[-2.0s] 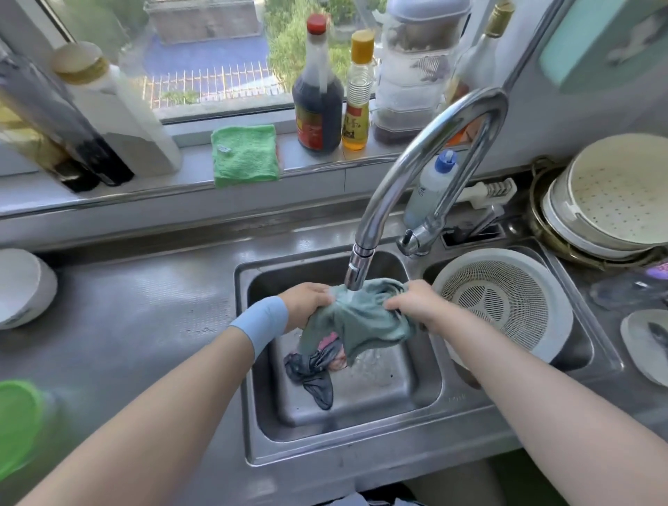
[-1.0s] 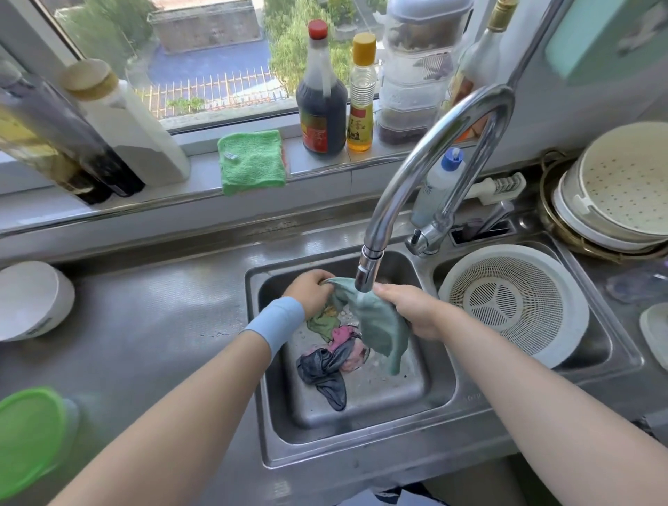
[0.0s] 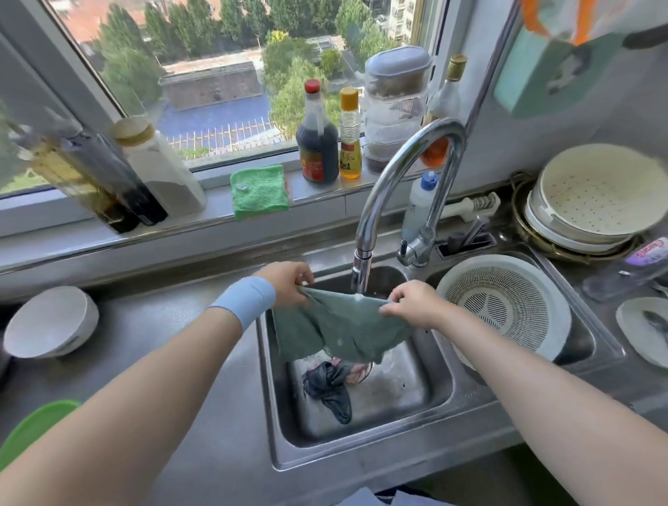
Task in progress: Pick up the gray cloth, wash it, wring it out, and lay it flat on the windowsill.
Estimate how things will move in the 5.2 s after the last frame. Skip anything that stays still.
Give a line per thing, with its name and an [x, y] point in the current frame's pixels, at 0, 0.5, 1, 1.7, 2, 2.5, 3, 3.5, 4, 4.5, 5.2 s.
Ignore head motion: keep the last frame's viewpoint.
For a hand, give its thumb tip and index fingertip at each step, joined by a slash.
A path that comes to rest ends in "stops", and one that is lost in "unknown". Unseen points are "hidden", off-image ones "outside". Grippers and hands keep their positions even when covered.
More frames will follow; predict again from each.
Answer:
gray-green cloth: [340, 324] [324, 316] [368, 327] [362, 318] [336, 328] [306, 312] [294, 300] [272, 293] [283, 336] [291, 334] [301, 332]
left hand: [305, 300]/[311, 287] [296, 286]/[298, 295] [346, 326]/[371, 307] [341, 338]/[342, 335] [326, 328]/[337, 315] [309, 301]/[312, 288] [293, 308]/[302, 306] [294, 321]/[276, 254] [306, 339]/[301, 343] [312, 302]/[297, 221] [297, 330]/[315, 272]
right hand: [378, 312]/[389, 315] [357, 286]/[356, 296] [363, 325]/[350, 308] [388, 306]/[360, 303] [351, 349]/[357, 323] [322, 298]/[306, 281] [303, 310]/[321, 289] [319, 304]/[299, 304] [292, 279]/[256, 256] [342, 295]/[324, 257] [317, 337]/[312, 303]

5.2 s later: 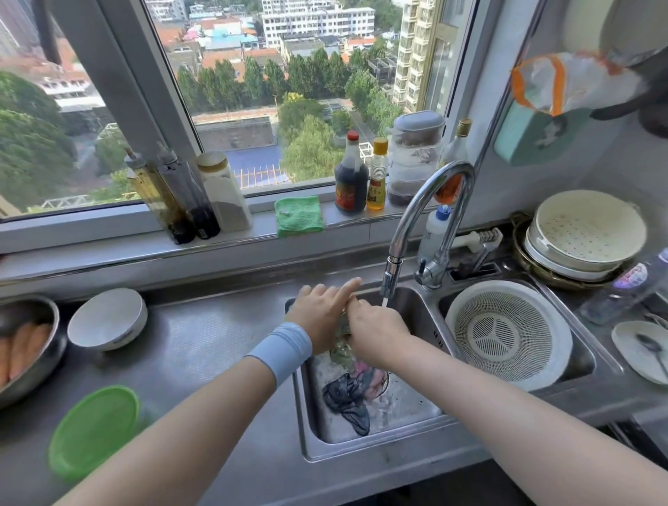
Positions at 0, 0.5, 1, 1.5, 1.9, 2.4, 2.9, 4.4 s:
gray-green cloth: [342, 323] [341, 313] [323, 286] [290, 264] [290, 271] [318, 259] [321, 254] [276, 277]
left hand: [339, 321]/[356, 273] [338, 322]/[341, 300] [313, 286]/[319, 249] [283, 223]/[286, 235] [284, 258]/[278, 251] [302, 252]/[297, 208] [293, 217]/[294, 222] [238, 261]/[234, 250]
right hand: [356, 327]/[352, 300] [356, 324]/[350, 282] [313, 269]/[316, 254] [319, 238]/[321, 240] [320, 244]/[320, 239] [293, 234]/[319, 182] [293, 209]/[309, 179] [329, 224]/[321, 209]

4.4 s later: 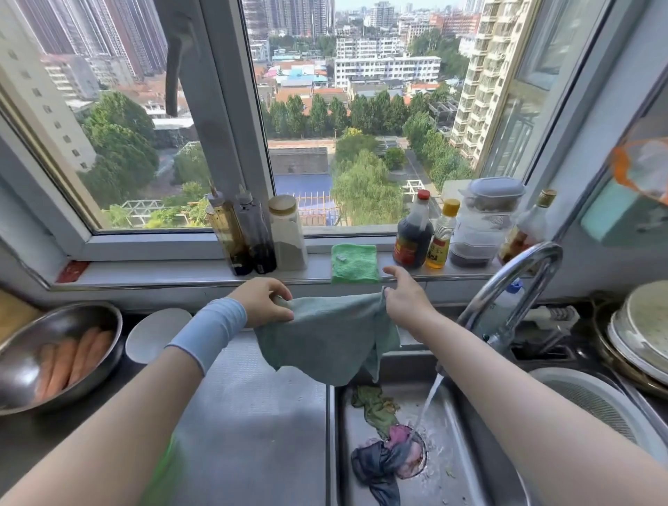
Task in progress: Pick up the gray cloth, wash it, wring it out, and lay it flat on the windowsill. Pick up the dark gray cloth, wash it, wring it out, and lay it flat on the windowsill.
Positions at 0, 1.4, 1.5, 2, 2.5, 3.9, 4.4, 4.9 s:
gray-green cloth: [329, 334] [338, 333] [341, 305] [346, 284] [349, 314] [356, 258] stops
dark gray cloth: [378, 466] [378, 466] [378, 466] [378, 466] [378, 466] [378, 466] [378, 466] [385, 482]
left hand: [295, 312]/[292, 300] [351, 265]/[351, 281] [338, 278]/[346, 278] [318, 238]/[324, 246] [339, 317]/[330, 263] [346, 263]/[344, 250] [358, 334]/[357, 323] [378, 437]/[383, 423]
right hand: [391, 287]/[383, 268] [343, 290]/[329, 287] [377, 268]/[357, 268] [364, 230]/[359, 257] [341, 280]/[348, 257] [362, 267]/[360, 251] [369, 340]/[363, 329] [411, 467]/[405, 471]

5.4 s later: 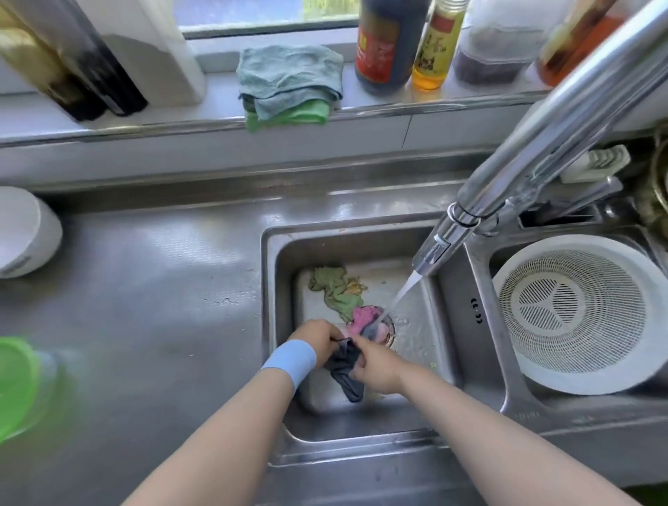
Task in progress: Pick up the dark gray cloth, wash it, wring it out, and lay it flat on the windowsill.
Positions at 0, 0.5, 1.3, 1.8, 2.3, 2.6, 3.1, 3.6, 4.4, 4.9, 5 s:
dark gray cloth: [347, 366] [371, 319] [392, 316] [388, 321] [399, 322] [391, 321] [400, 322] [402, 315] [402, 299] [396, 301] [400, 310]
left hand: [332, 343]/[340, 344] [352, 291]/[382, 292] [381, 287]/[396, 278] [388, 299]/[408, 275] [416, 299]/[412, 299] [398, 287]/[383, 295] [406, 289]/[411, 293] [407, 266]/[424, 278] [416, 272]/[409, 274] [395, 296]/[375, 260] [396, 314]/[406, 265]
right hand: [352, 372]/[350, 331] [402, 309]/[409, 311] [400, 291]/[396, 293] [413, 305]/[389, 290] [413, 280]/[405, 285] [410, 303]/[413, 295] [429, 299]/[414, 312] [413, 299]/[436, 284] [411, 314]/[418, 297] [399, 283]/[405, 295] [398, 297]/[406, 297]

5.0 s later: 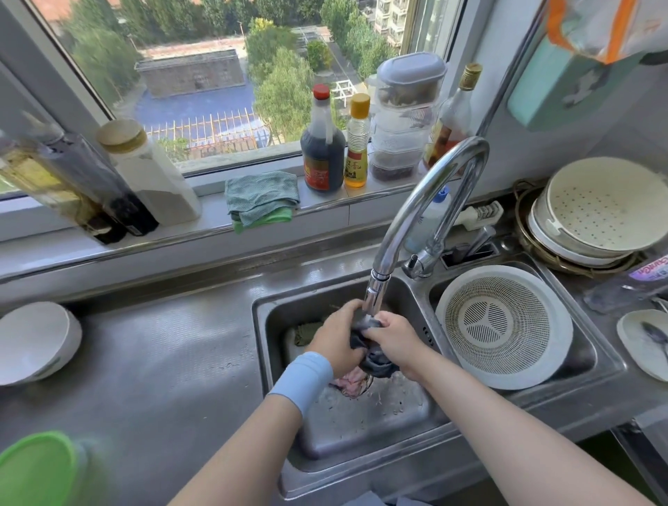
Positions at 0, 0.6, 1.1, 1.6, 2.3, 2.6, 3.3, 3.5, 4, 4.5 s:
dark gray cloth: [371, 346] [360, 345] [361, 341] [366, 347] [357, 323] [372, 335] [362, 331] [365, 350] [377, 345] [361, 342]
left hand: [361, 347]/[362, 309] [352, 337]/[354, 307] [355, 323]/[356, 310] [358, 342]/[360, 306] [361, 350]/[361, 312] [364, 330]/[366, 326] [360, 312]/[363, 317] [371, 326]/[364, 311] [337, 319]/[348, 317] [339, 315]/[336, 323]
right hand: [361, 334]/[367, 333] [359, 326]/[353, 311] [383, 323]/[380, 322] [366, 319]/[359, 307] [355, 303]/[352, 313] [384, 310]/[379, 324] [372, 342]/[361, 319] [364, 345]/[375, 337] [366, 332]/[365, 328] [362, 310]/[378, 322]

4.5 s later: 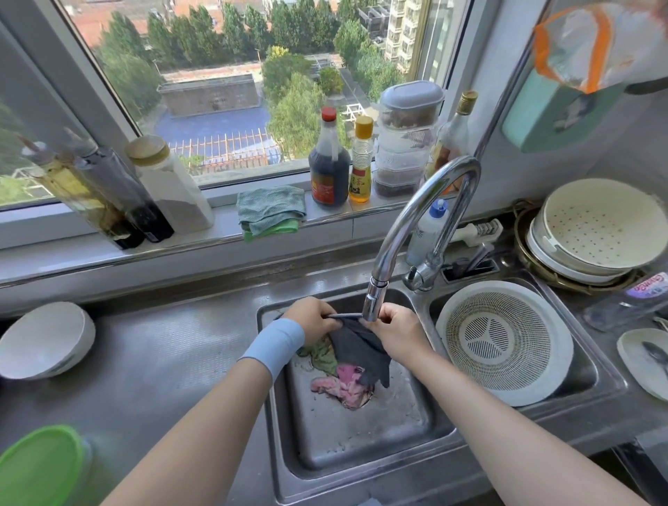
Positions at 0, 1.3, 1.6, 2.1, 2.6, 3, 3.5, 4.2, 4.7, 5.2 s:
dark gray cloth: [360, 348] [363, 373] [352, 354] [364, 364] [366, 339] [364, 373] [353, 357] [369, 342] [358, 353] [366, 349]
left hand: [340, 322]/[336, 330] [365, 352]/[359, 350] [357, 314]/[354, 331] [359, 345]/[357, 337] [356, 341]/[366, 322] [370, 368]/[368, 326] [355, 335]/[360, 342] [367, 330]/[365, 337] [361, 349]/[362, 344] [365, 335]/[374, 333]
right hand: [363, 318]/[378, 330] [381, 303]/[368, 318] [362, 334]/[356, 319] [366, 318]/[363, 335] [367, 324]/[365, 313] [357, 318]/[362, 341] [367, 335]/[356, 316] [376, 331]/[373, 323] [371, 306]/[370, 326] [374, 326]/[377, 325]

